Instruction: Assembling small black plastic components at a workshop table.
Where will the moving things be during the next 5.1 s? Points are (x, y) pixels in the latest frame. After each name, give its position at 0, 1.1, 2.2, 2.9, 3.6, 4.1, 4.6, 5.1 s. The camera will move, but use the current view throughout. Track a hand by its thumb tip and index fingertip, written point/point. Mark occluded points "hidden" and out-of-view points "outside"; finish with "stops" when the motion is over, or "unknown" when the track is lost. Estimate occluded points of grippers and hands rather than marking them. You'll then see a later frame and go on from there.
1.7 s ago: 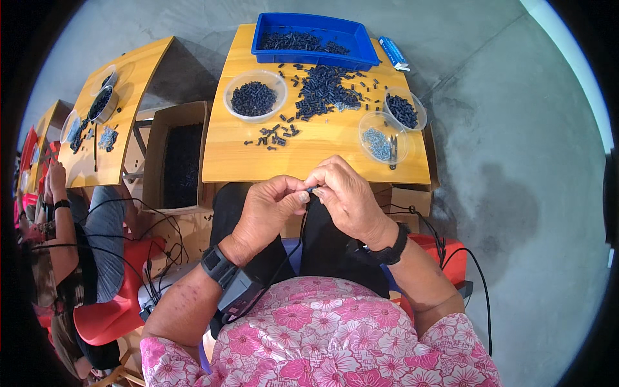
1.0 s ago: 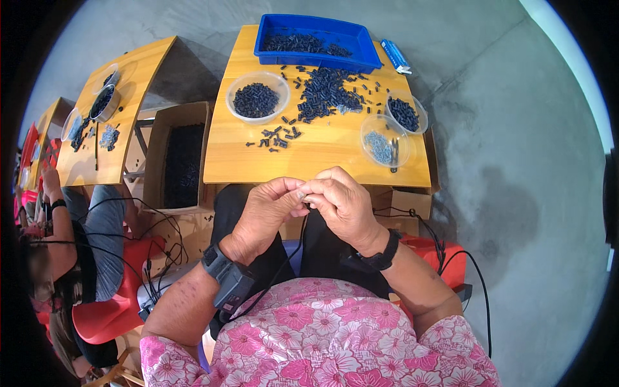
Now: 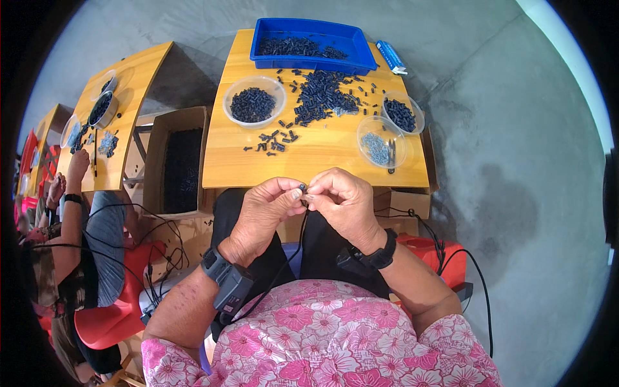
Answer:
small black plastic sleeve: (302, 189) (305, 192) (306, 194) (302, 189) (303, 176) (303, 169) (307, 176) hidden
left hand: (296, 193)/(302, 189) (299, 196)/(303, 192) (304, 198)/(307, 195) (292, 187)/(301, 190) (306, 171)/(304, 170) (301, 174)/(299, 172) (303, 180)/(304, 175) (304, 184)/(304, 179)
right hand: (310, 198)/(314, 191) (320, 181)/(316, 176) (313, 189)/(313, 186) (311, 192)/(305, 182) (314, 166)/(307, 162) (314, 168)/(305, 163) (318, 166)/(310, 158) (302, 146)/(301, 142)

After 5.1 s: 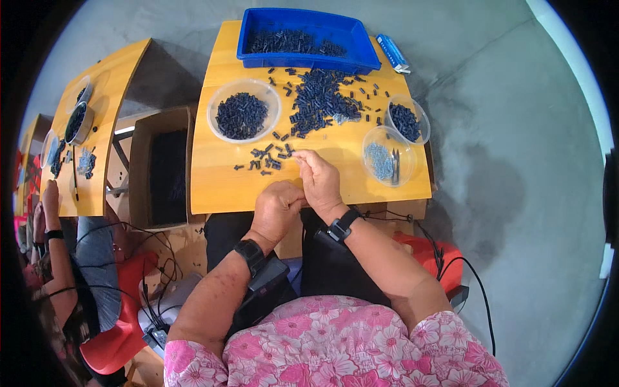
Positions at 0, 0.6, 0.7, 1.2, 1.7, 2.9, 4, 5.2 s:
left hand: (303, 203)/(303, 197) (301, 203)/(302, 199) (302, 203)/(303, 199) (302, 205)/(302, 201) (302, 203)/(303, 199) (299, 207)/(300, 203) (289, 215)/(293, 217) (241, 196)/(245, 192)
right hand: (300, 161)/(298, 155) (300, 165)/(296, 161) (300, 165)/(296, 161) (299, 168)/(295, 164) (300, 164)/(296, 161) (297, 157)/(295, 156) (300, 223)/(291, 203) (306, 165)/(300, 158)

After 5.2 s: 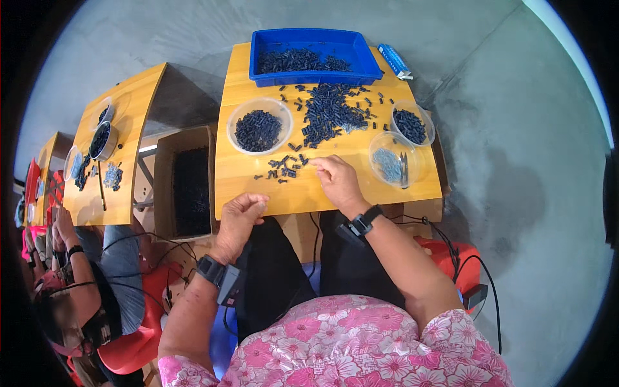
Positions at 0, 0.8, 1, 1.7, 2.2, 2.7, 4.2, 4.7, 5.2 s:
small black plastic sleeve: (306, 162) (309, 183) (314, 204) (325, 231) (318, 228) (318, 235) hidden hidden hidden
left hand: (261, 202)/(264, 199) (283, 214)/(288, 210) (295, 216)/(298, 208) (317, 231)/(319, 227) (311, 228)/(314, 224) (311, 231)/(314, 221) (276, 213)/(280, 208) (286, 221)/(291, 218) (295, 225)/(299, 222)
right hand: (319, 172)/(314, 166) (313, 184)/(314, 181) (319, 206)/(318, 203) (332, 229)/(328, 225) (328, 230)/(323, 223) (324, 233)/(320, 226) (355, 192)/(347, 187) (321, 276)/(322, 271) (319, 274)/(319, 273)

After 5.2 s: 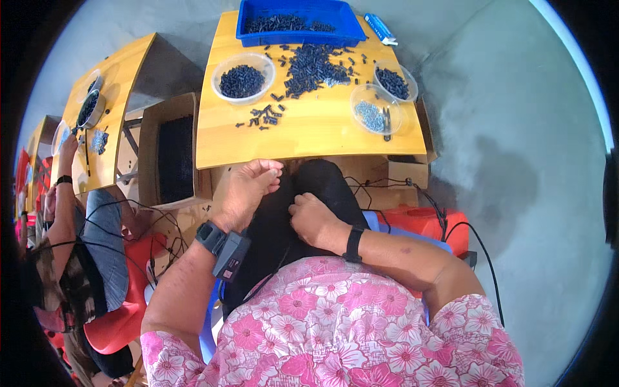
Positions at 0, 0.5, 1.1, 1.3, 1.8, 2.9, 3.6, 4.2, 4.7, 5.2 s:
small black plastic sleeve: (281, 107) (281, 107) (281, 107) (281, 107) (281, 107) (296, 124) (292, 168) (299, 169) (287, 174) (281, 179)
left hand: (275, 171)/(280, 169) (290, 203)/(293, 197) (289, 205)/(293, 198) (290, 204)/(293, 198) (286, 199)/(291, 194) (283, 183)/(286, 178) (286, 166)/(296, 175) (294, 175)/(300, 175) (282, 182)/(284, 178) (278, 186)/(279, 183)
right hand: (301, 228)/(301, 227) (305, 230)/(309, 228) (307, 247)/(310, 240) (307, 246)/(310, 242) (292, 149)/(294, 155) (305, 128)/(306, 123) (301, 168)/(299, 159) (306, 170)/(299, 166) (305, 161)/(301, 158) (363, 115)/(361, 115)

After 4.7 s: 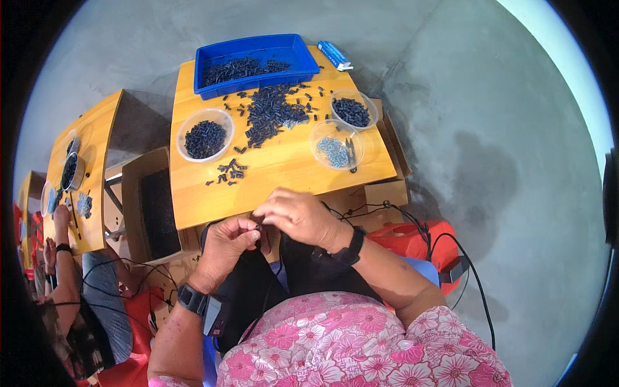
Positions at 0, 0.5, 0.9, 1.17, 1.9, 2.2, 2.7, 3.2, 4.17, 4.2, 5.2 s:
small black plastic sleeve: (258, 227) (255, 232) (255, 232) (258, 232) (262, 229) (263, 228) (271, 229) (276, 233) hidden hidden hidden
tiny silver-blue spring: hidden hidden hidden hidden hidden (306, 168) (278, 219) (280, 229) hidden hidden hidden
left hand: (256, 234)/(257, 231) (254, 237)/(254, 235) (254, 238)/(253, 236) (256, 237)/(256, 236) (262, 235)/(262, 233) (263, 234)/(264, 233) (270, 237)/(273, 234) (276, 240)/(277, 236) (268, 232)/(270, 230) (267, 232)/(270, 230) (243, 226)/(244, 224)
right hand: (272, 214)/(268, 212) (327, 150)/(325, 150) (324, 151)/(325, 153) (323, 150)/(325, 151) (329, 142)/(331, 141) (309, 170)/(310, 166) (283, 221)/(285, 215) (286, 232)/(286, 227) (279, 227)/(269, 224) (279, 227)/(269, 225) (247, 228)/(239, 222)

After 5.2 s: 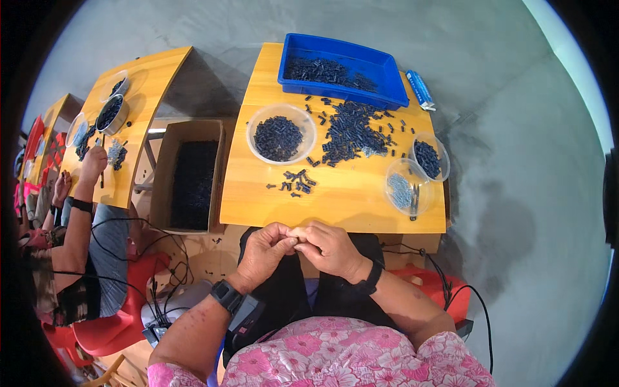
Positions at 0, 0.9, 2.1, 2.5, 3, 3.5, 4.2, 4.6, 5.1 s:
small black plastic sleeve: hidden (299, 238) (301, 238) (304, 238) (302, 235) (334, 252) (327, 263) stops
small black plastic pin: hidden hidden hidden hidden (327, 182) (348, 238) (349, 251) (339, 252) (344, 250)
left hand: (293, 241)/(295, 239) (296, 244)/(297, 242) (300, 244)/(301, 243) (302, 244)/(303, 244) (301, 241)/(302, 240) (332, 260)/(332, 259) (324, 270)/(324, 267) stops
right hand: (300, 247)/(294, 239) (312, 175)/(309, 171) (294, 140)/(288, 142) (297, 134)/(288, 135) (332, 181)/(324, 177) (355, 238)/(346, 237) (353, 250)/(346, 245) (343, 257)/(336, 249) (349, 252)/(334, 245)

